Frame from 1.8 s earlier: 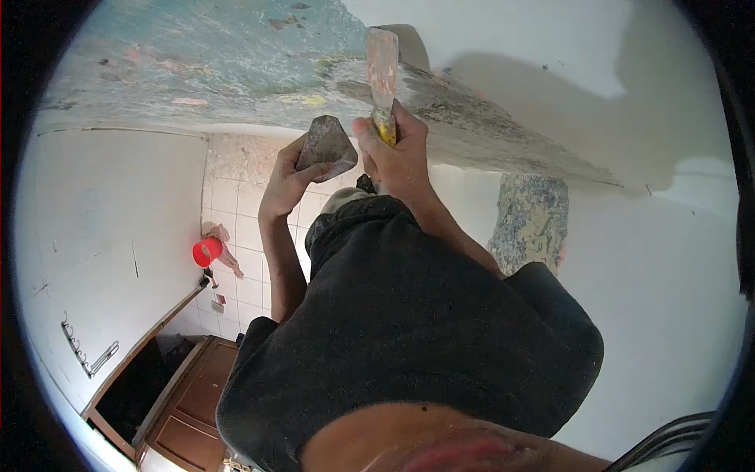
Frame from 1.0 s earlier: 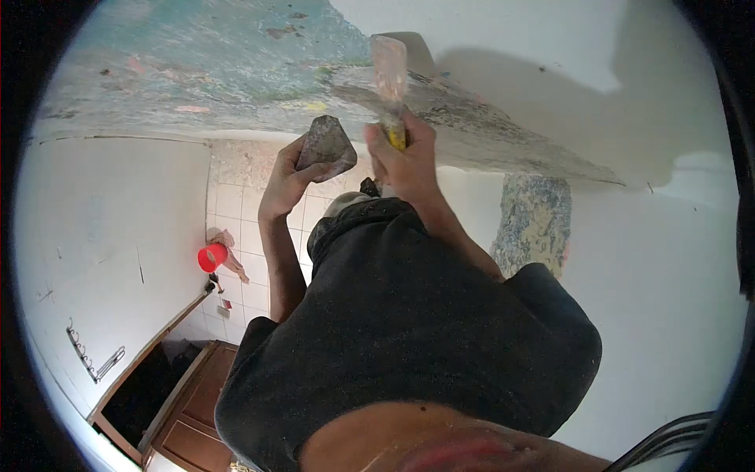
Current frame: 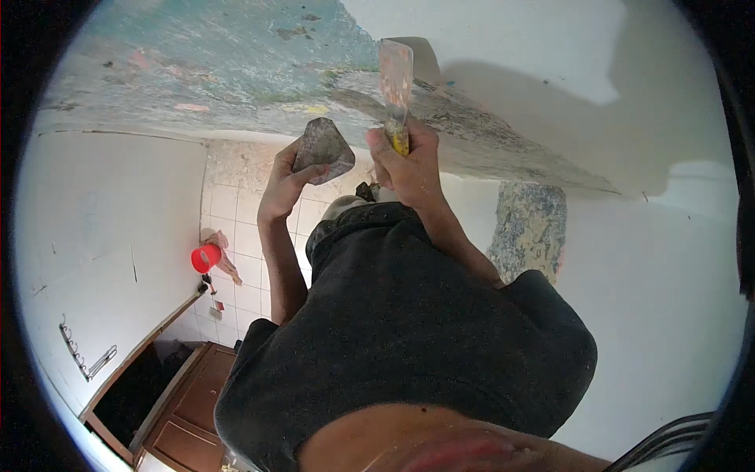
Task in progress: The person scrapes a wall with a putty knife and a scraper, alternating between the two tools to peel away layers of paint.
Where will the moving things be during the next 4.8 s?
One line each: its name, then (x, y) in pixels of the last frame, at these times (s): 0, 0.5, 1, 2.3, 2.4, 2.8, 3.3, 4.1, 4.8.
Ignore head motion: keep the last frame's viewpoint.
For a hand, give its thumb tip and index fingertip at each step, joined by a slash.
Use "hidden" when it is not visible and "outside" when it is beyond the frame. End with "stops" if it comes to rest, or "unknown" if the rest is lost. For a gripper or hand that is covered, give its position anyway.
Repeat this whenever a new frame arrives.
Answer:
yellow-handled putty knife: (396, 99) (393, 95) (398, 99) (394, 99) (389, 92) (377, 113) (390, 98) (395, 96) (417, 144)
wide gray metal scraper: (324, 150) (324, 149) (318, 147) (326, 152) (327, 151) (325, 146) (322, 144) (322, 154) (402, 103)
left hand: (324, 168)/(327, 144) (325, 165)/(327, 140) (318, 164)/(320, 138) (327, 167)/(328, 141) (329, 171)/(332, 143) (326, 164)/(329, 137) (322, 163)/(324, 135) (324, 170)/(325, 146) (398, 125)/(406, 98)
right hand: (371, 132)/(374, 126) (372, 128)/(375, 126) (372, 132)/(373, 127) (373, 132)/(373, 114) (366, 132)/(365, 113) (364, 140)/(363, 131) (372, 134)/(371, 135) (370, 129)/(371, 125) (413, 166)/(415, 140)

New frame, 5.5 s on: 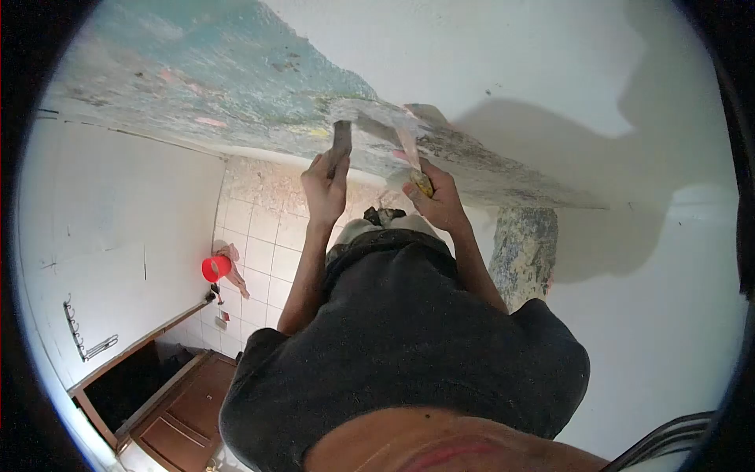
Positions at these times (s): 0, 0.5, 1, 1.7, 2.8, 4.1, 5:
yellow-handled putty knife: (412, 153) (387, 125) (370, 126) (369, 117) (368, 124) (410, 118) (430, 121)
wide gray metal scraper: (341, 143) (336, 154) (325, 143) (309, 144) (315, 144) (364, 137) (396, 116)
left hand: (344, 159)/(345, 149) (340, 166)/(344, 159) (327, 156)/(331, 148) (309, 154)/(313, 148) (313, 156)/(317, 152) (369, 175)/(365, 132) (435, 161)/(434, 144)
right hand: (401, 187)/(400, 155) (373, 164)/(381, 121) (352, 154)/(354, 139) (343, 148)/(344, 139) (343, 150)/(348, 142) (377, 147)/(387, 137) (400, 147)/(408, 121)

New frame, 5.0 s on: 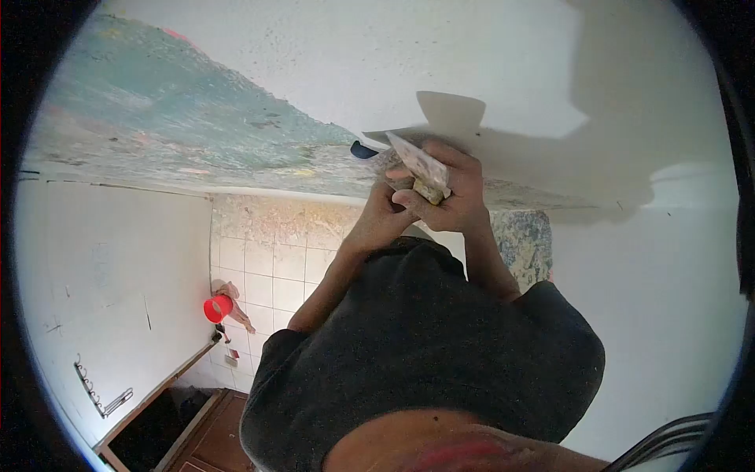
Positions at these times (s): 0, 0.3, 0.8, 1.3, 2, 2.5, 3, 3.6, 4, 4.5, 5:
yellow-handled putty knife: (421, 169) (446, 170) (455, 189) (367, 197) (320, 165) (323, 165) (319, 155) (316, 167) (311, 169) (302, 165) (304, 167)
wide gray metal scraper: (385, 163) (402, 163) (423, 172) (456, 186) (423, 209) (415, 223) (403, 237) (421, 244) (434, 244) (446, 244) (446, 242)
left hand: (429, 201)/(424, 181) (431, 210)/(432, 200) (427, 238)/(432, 237) (377, 239)/(384, 224) (327, 187)/(338, 182) (328, 181)/(343, 180) (323, 174)/(342, 183) (320, 182)/(335, 197) (315, 182)/(334, 196) (306, 174)/(324, 187) (310, 182)/(325, 195)
right hand: (395, 200)/(399, 171) (408, 214)/(412, 175) (414, 227)/(431, 183) (466, 228)/(463, 188) (419, 203)/(443, 215) (410, 205)/(431, 224) (399, 233)/(430, 244) (418, 235)/(448, 245) (431, 239)/(460, 245) (442, 242)/(470, 244) (436, 237)/(466, 237)

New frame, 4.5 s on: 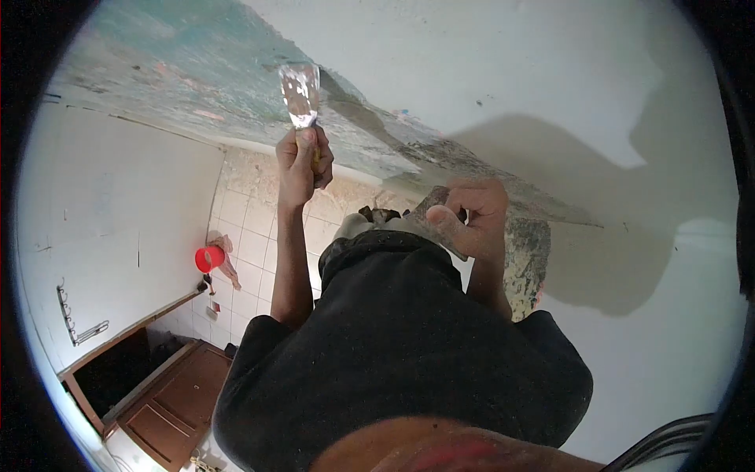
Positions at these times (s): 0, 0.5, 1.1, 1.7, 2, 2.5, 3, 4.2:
yellow-handled putty knife: (303, 113) (305, 115) (320, 120) (323, 113) (319, 114) (313, 112) (308, 109) (301, 103)
wide gray metal scraper: (429, 215) (431, 215) (407, 223) (431, 234) (427, 243) (422, 243) (425, 240) (426, 238)
left hand: (305, 121)/(321, 139) (307, 130)/(321, 148) (319, 132)/(335, 148) (321, 127)/(339, 142) (319, 127)/(337, 142) (314, 128)/(331, 143) (307, 125)/(328, 140) (302, 119)/(320, 135)
right hand: (424, 210)/(456, 222) (421, 206)/(453, 215) (401, 215)/(431, 231) (419, 209)/(444, 227) (416, 220)/(444, 238) (408, 222)/(440, 237) (410, 221)/(436, 235) (405, 220)/(436, 232)

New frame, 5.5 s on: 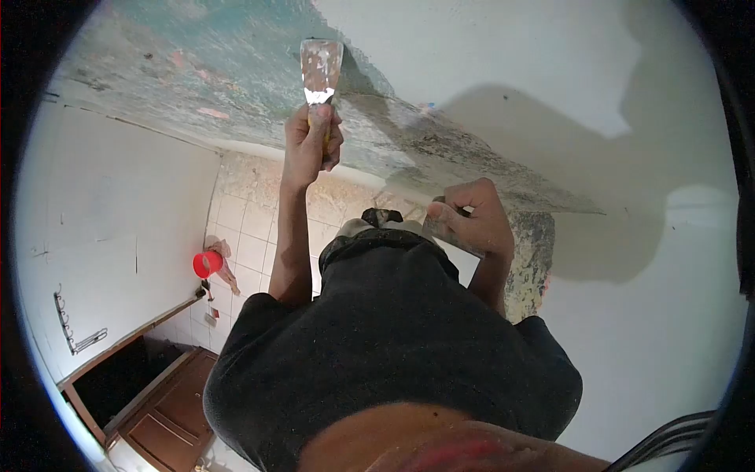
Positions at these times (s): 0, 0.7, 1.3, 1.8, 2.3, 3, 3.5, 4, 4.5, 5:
yellow-handled putty knife: (320, 91) (321, 82) (333, 98) (338, 103) (343, 101) (344, 99) (343, 96) (340, 97) (340, 96) (336, 90)
wide gray metal scraper: (448, 228) (444, 222) (439, 220) (447, 206) (441, 209) (446, 208) (446, 205) (450, 204) (443, 201) (442, 202)
left hand: (323, 103)/(335, 122) (326, 99)/(338, 117) (336, 111)/(346, 129) (344, 116)/(354, 132) (346, 113)/(358, 132) (346, 109)/(361, 133) (348, 110)/(362, 128) (345, 108)/(359, 130) (346, 108)/(360, 127) (340, 102)/(355, 118)
right hand: (430, 209)/(454, 223) (426, 204)/(449, 219) (423, 214)/(442, 221) (430, 208)/(436, 187) (425, 210)/(424, 193) (425, 212)/(422, 196) (420, 210)/(421, 193) (427, 206)/(427, 189) (420, 207)/(419, 192) (418, 208)/(417, 192)

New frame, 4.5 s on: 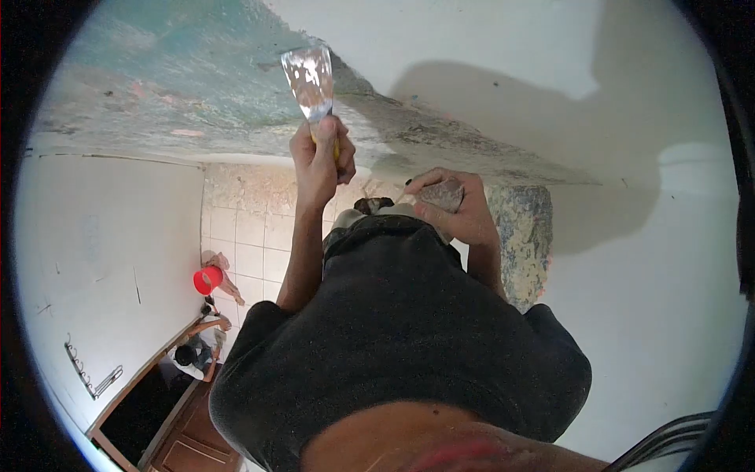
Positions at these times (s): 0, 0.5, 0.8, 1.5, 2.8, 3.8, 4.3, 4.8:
yellow-handled putty knife: (315, 103) (309, 96) (301, 83) (303, 101) (289, 88) (277, 82) (280, 86) (277, 98)
left hand: (323, 116)/(341, 132) (317, 110)/(335, 124) (310, 96)/(334, 115) (308, 110)/(329, 127) (295, 108)/(311, 127) (287, 97)/(311, 113) (287, 100)/(309, 120) (285, 106)/(304, 124)

